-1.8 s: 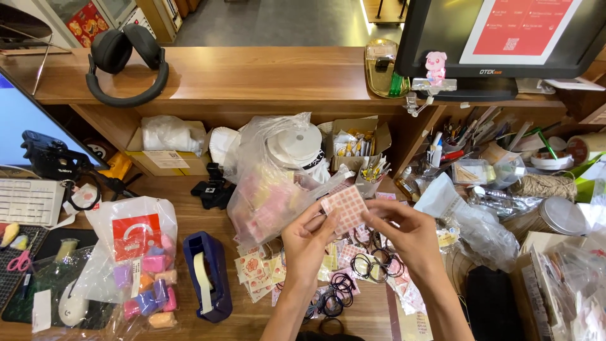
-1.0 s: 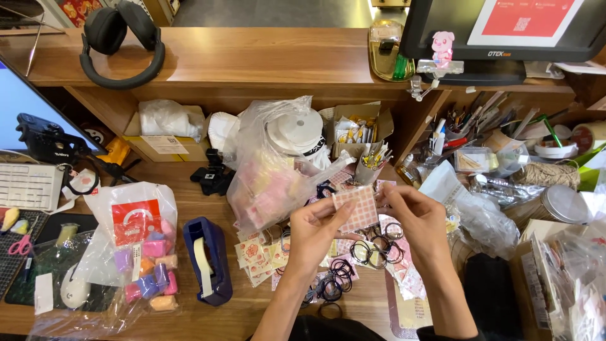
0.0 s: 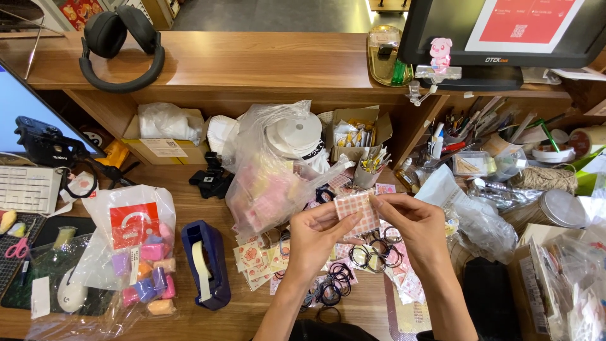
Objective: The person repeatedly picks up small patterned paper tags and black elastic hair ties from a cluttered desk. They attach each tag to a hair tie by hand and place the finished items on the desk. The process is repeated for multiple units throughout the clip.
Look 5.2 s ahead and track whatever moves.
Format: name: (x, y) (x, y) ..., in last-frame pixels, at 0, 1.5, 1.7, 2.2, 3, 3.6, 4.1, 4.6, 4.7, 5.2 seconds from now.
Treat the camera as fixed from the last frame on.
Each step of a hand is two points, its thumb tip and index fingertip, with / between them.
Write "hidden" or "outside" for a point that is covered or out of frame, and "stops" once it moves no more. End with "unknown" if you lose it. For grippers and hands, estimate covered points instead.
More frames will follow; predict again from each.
pink checkered packet: (357, 214) (329, 176) hidden hidden hidden hidden hidden hidden hidden hidden
yellow checkered packet: hidden hidden hidden hidden (367, 266) (364, 242) (360, 186) (359, 160) (359, 160) (380, 171)
dark navy hair tie: hidden hidden hidden hidden (380, 276) (377, 246) (395, 201) (399, 182) (403, 175) (405, 164)
left hand: (364, 218)/(358, 201) (288, 200)/(297, 193) (268, 195)/(275, 189) (279, 196)/(286, 196) (305, 239)/(310, 234) (330, 240)/(332, 232) (362, 197)/(359, 190) (360, 163)/(362, 160) (361, 166)/(362, 162) (380, 172)/(384, 170)
right hand: (372, 202)/(372, 196) (341, 171)/(343, 169) (315, 162)/(317, 152) (365, 222)/(367, 218) (384, 274)/(387, 265) (380, 237)/(379, 238) (385, 198)/(381, 185) (390, 179)/(385, 178) (395, 186)/(391, 166) (390, 167)/(393, 152)

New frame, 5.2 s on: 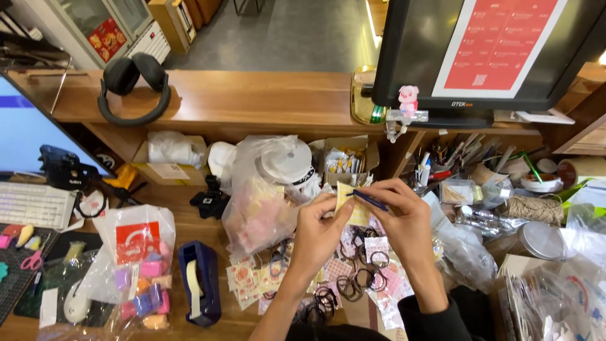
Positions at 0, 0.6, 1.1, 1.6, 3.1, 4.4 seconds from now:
yellow checkered packet: (350, 205) (348, 201) (349, 207) (335, 190) (341, 199) (352, 188)
left hand: (352, 205)/(356, 203) (360, 204)/(357, 193) (352, 210)/(354, 206) (348, 198)/(348, 194) (359, 204)/(347, 185) (349, 189)/(349, 182)

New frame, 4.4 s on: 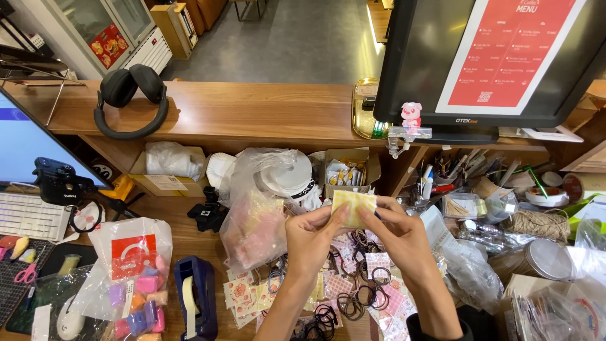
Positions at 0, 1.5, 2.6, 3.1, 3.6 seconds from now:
left hand: (350, 210)/(351, 202) (360, 220)/(353, 205) (367, 219)/(358, 204) (368, 219)/(359, 203) (359, 211)/(361, 200)
right hand: (363, 215)/(353, 208) (373, 201)/(374, 196) (379, 204)/(375, 205) (375, 203)/(379, 196) (381, 205)/(380, 200)

